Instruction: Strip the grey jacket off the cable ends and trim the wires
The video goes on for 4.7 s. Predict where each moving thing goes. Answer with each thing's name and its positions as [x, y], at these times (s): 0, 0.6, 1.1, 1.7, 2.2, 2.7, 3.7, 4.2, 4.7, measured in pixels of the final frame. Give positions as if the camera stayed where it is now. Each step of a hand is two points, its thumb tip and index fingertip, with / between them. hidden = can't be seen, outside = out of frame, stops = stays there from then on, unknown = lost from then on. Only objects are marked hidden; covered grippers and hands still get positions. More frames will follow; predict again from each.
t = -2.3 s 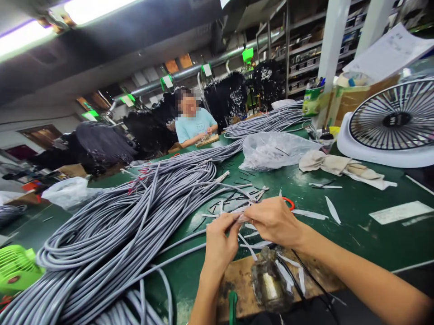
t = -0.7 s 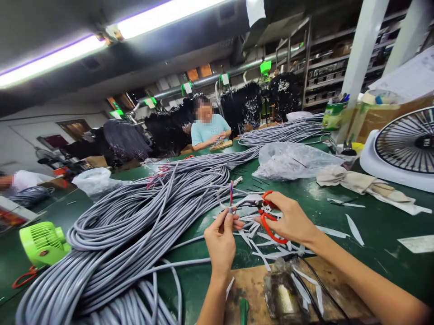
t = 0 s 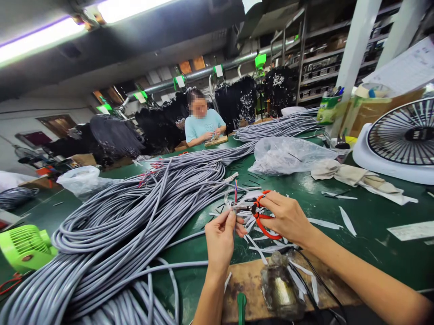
red-handled scissors: [260, 213] [273, 203] [268, 211] [270, 208] [263, 221] [262, 225] [293, 210] [289, 206] [289, 206]
grey cable: [233, 209] [250, 214] [244, 214] [240, 222] [230, 213] [230, 219] hidden hidden hidden
grey cable: hidden hidden hidden hidden hidden hidden hidden [226, 201] [218, 196]
left hand: [236, 211]/[243, 218] [257, 218]/[253, 217] [249, 210]/[252, 212] [242, 208]/[239, 213] [235, 216]/[234, 223] [232, 223]/[238, 227] unknown
right hand: [262, 211]/[259, 209] [253, 208]/[262, 207] [252, 215]/[261, 215] [249, 213]/[260, 211] [249, 223]/[258, 221] [263, 222]/[264, 225] [282, 204]/[284, 202] [275, 209]/[272, 210] [275, 186]/[272, 192]

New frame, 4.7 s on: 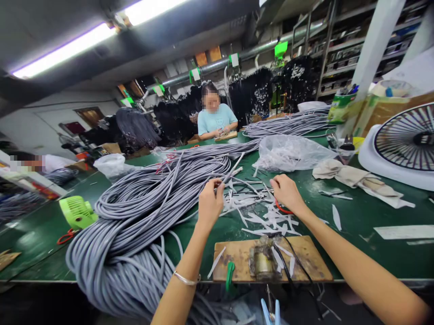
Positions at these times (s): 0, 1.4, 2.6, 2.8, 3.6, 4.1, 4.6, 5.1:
grey cable: [218, 185] [234, 199] [239, 203] [235, 203] [238, 199] [241, 199] [243, 200] [234, 194]
left hand: [225, 187]/[226, 183] [240, 198]/[243, 192] [244, 202]/[247, 200] [242, 197]/[245, 198] [241, 197]/[246, 197] [244, 199]/[247, 194] [244, 199]/[249, 195] [238, 194]/[239, 186]
right hand: [271, 181]/[269, 186] [250, 197]/[251, 203] [251, 199]/[251, 208] [237, 227]/[239, 231] [249, 196]/[256, 209] [249, 196]/[255, 210] [249, 197]/[252, 208] [253, 195]/[256, 206]

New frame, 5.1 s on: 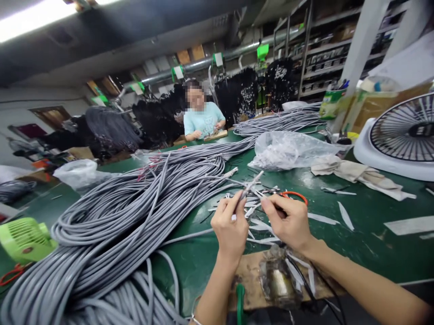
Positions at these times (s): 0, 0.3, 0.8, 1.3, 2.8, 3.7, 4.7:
grey cable: [239, 200] [243, 201] [251, 202] [240, 200] [241, 204] [239, 201] [243, 201]
left hand: [244, 201]/[244, 191] [244, 205]/[246, 198] [252, 207]/[254, 201] [241, 200]/[246, 201] [245, 199]/[250, 208] [244, 197]/[248, 203] [244, 199]/[249, 208]
right hand: [263, 200]/[267, 214] [257, 203]/[264, 218] [260, 200]/[266, 217] [258, 205]/[264, 219] [255, 219]/[258, 229] [256, 209]/[264, 223] [258, 203]/[270, 219]

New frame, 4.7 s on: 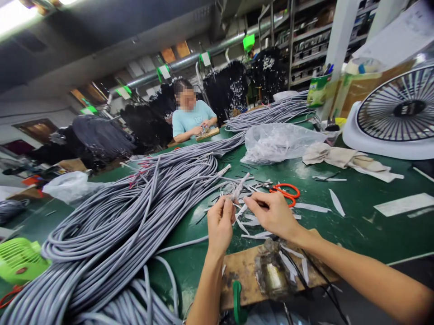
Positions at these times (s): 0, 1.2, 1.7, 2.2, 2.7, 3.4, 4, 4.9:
grey cable: [231, 200] [237, 201] [233, 200] [236, 204] [231, 204] [234, 206] [232, 202] [241, 204]
left hand: [231, 197]/[237, 207] [239, 200]/[241, 211] [237, 199]/[239, 198] [238, 205]/[242, 199] [237, 201]/[236, 201] [238, 206]/[239, 202] [237, 200]/[238, 202] [245, 206]/[240, 201]
right hand: [245, 200]/[259, 215] [245, 204]/[256, 221] [259, 191]/[256, 199] [240, 206]/[244, 193] [259, 190]/[261, 186] [248, 201]/[248, 204] [249, 223]/[248, 228] [250, 197]/[250, 202]

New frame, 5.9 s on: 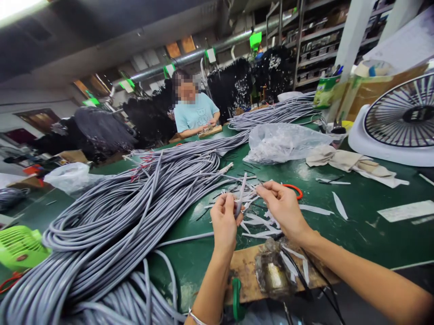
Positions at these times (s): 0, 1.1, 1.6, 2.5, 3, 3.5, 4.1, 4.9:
grey cable: [238, 207] [241, 201] [245, 201] [243, 202] [247, 209] [246, 204] [243, 206] [242, 211]
left hand: [234, 192]/[236, 202] [248, 202]/[243, 195] [252, 204]/[248, 197] [251, 203]/[246, 196] [251, 208]/[254, 203] [251, 202]/[254, 201] [249, 201]/[251, 205] [248, 204]/[252, 208]
right hand: [256, 187]/[259, 193] [251, 204]/[255, 218] [255, 201]/[258, 213] [254, 204]/[256, 216] [255, 212]/[253, 219] [259, 191]/[255, 196] [262, 192]/[258, 181] [296, 167]/[289, 165]

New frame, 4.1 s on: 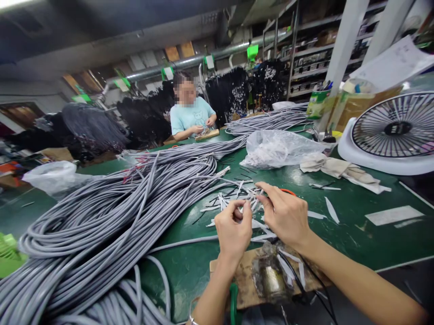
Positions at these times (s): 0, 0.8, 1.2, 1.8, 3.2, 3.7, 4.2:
grey cable: [242, 209] [241, 214] [232, 206] [238, 211] [247, 207] [235, 203] [231, 204]
left hand: [248, 204]/[249, 208] [247, 207]/[251, 211] [237, 199]/[244, 205] [235, 197]/[241, 204] [251, 204]/[251, 204] [239, 198]/[240, 204] [244, 200]/[245, 203]
right hand: [261, 195]/[256, 184] [293, 172]/[287, 170] [251, 205]/[261, 187] [247, 208]/[250, 196] [255, 198]/[256, 202] [252, 208]/[242, 216] [252, 195]/[247, 196]

